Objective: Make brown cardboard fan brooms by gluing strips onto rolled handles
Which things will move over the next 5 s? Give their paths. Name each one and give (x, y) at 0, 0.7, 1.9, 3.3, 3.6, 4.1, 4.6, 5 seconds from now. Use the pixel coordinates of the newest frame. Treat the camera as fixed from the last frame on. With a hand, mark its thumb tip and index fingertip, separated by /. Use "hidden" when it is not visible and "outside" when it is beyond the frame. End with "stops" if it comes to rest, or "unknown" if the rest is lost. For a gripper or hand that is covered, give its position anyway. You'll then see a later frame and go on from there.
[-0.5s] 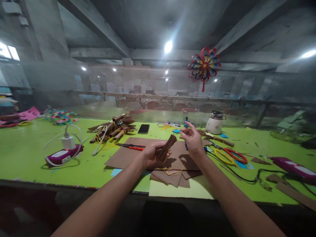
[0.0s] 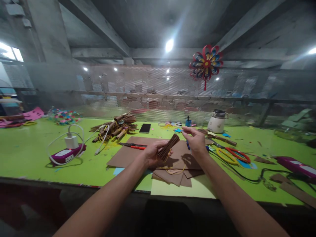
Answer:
folded brown cardboard strip bundle: (169, 147) (169, 147) (169, 140) (174, 131) (178, 128) (173, 131) (169, 135) (176, 141)
yellow string: (173, 170) (172, 170) (166, 165) (168, 158) (157, 151) hidden hidden hidden
left hand: (168, 143)/(173, 143) (168, 143)/(174, 142) (160, 134)/(166, 140) (162, 140)/(160, 132) (141, 132)/(139, 127) (179, 130)/(180, 134) (172, 135)/(174, 137) (180, 143)/(180, 148)
right hand: (182, 131)/(183, 131) (184, 129)/(183, 128) (178, 141)/(172, 138) (177, 136)/(177, 139) (178, 134)/(178, 136) (174, 136)/(176, 141) (179, 132)/(180, 133) (179, 134)/(178, 131)

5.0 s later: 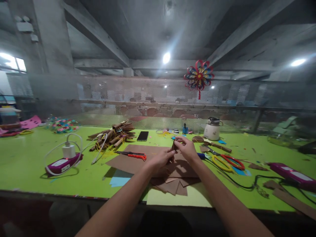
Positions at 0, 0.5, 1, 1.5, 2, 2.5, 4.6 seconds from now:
folded brown cardboard strip bundle: (172, 149) (173, 149) (173, 148) (173, 147) (172, 149) (172, 149) (153, 147)
left hand: (177, 151)/(177, 156) (177, 149)/(176, 156) (175, 148)/(176, 151) (174, 148)/(175, 155) (176, 152)/(176, 157) (175, 153)/(176, 153) (155, 146)/(157, 144)
right hand: (176, 142)/(174, 139) (177, 145)/(174, 140) (177, 144)/(174, 139) (178, 143)/(177, 136) (179, 142)/(178, 137) (175, 146)/(176, 138) (218, 148)/(223, 149)

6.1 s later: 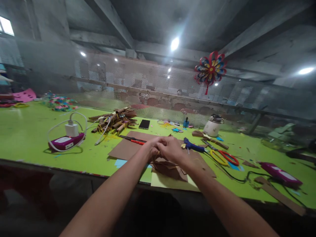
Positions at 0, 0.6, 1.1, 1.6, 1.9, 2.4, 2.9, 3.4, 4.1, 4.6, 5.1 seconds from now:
folded brown cardboard strip bundle: hidden (165, 138) (162, 135) (168, 135) (167, 134) (170, 137) (171, 136) (165, 136) (158, 135) (160, 138) (169, 135)
yellow string: hidden (168, 174) (168, 176) (169, 178) (167, 178) (168, 176) (168, 178) (169, 178) (166, 162) (162, 156) (164, 169)
left hand: (168, 141)/(170, 139) (168, 140)/(171, 139) (164, 138)/(166, 135) (170, 138)/(173, 137) (169, 137)/(172, 137) (172, 139)/(174, 140) (172, 135)/(176, 140) (168, 133)/(171, 136) (159, 131)/(161, 131) (162, 133)/(163, 133) (172, 134)/(175, 138)
right hand: (159, 145)/(157, 148) (175, 150)/(178, 158) (177, 147)/(177, 150) (217, 180)/(225, 190) (173, 142)/(170, 138) (174, 131)/(176, 133) (177, 127)/(178, 128) (178, 136)/(176, 136) (165, 146)/(167, 153) (165, 161)/(165, 163) (181, 128)/(178, 118)

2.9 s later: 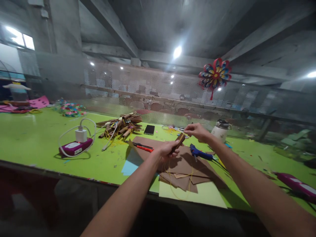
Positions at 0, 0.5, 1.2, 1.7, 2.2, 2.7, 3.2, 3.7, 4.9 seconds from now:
folded brown cardboard strip bundle: (178, 142) (172, 141) (164, 141) (167, 143) (176, 140) (175, 137) (171, 136) (172, 137) (184, 145)
yellow string: (177, 186) (177, 186) (173, 169) (170, 162) (172, 177) (175, 173) (172, 171) (172, 168) (184, 172)
left hand: (179, 141)/(183, 146) (175, 138)/(178, 141) (165, 137)/(167, 137) (168, 139)/(170, 138) (179, 140)/(183, 143) (179, 137)/(181, 138) (174, 137)/(176, 136) (174, 137)/(177, 137) (186, 149)/(188, 150)
right hand: (184, 132)/(185, 134) (185, 142)/(183, 141) (172, 152)/(174, 160) (173, 168)/(172, 170) (189, 134)/(185, 124) (176, 144)/(179, 151) (174, 151)/(175, 156) unknown

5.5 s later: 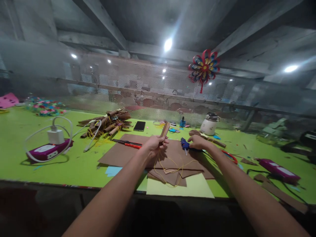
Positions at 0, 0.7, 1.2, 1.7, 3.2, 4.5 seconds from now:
folded brown cardboard strip bundle: (163, 134) (163, 141) (163, 141) (165, 141) stops
blue hot glue gun: (190, 146) (192, 131) (184, 137) (186, 134) (188, 134) (189, 133)
right hand: (190, 145)/(189, 144) (192, 132)/(189, 134) (185, 136)/(181, 142) (188, 134)/(184, 140) (189, 133)/(186, 138) (189, 133)/(187, 139)

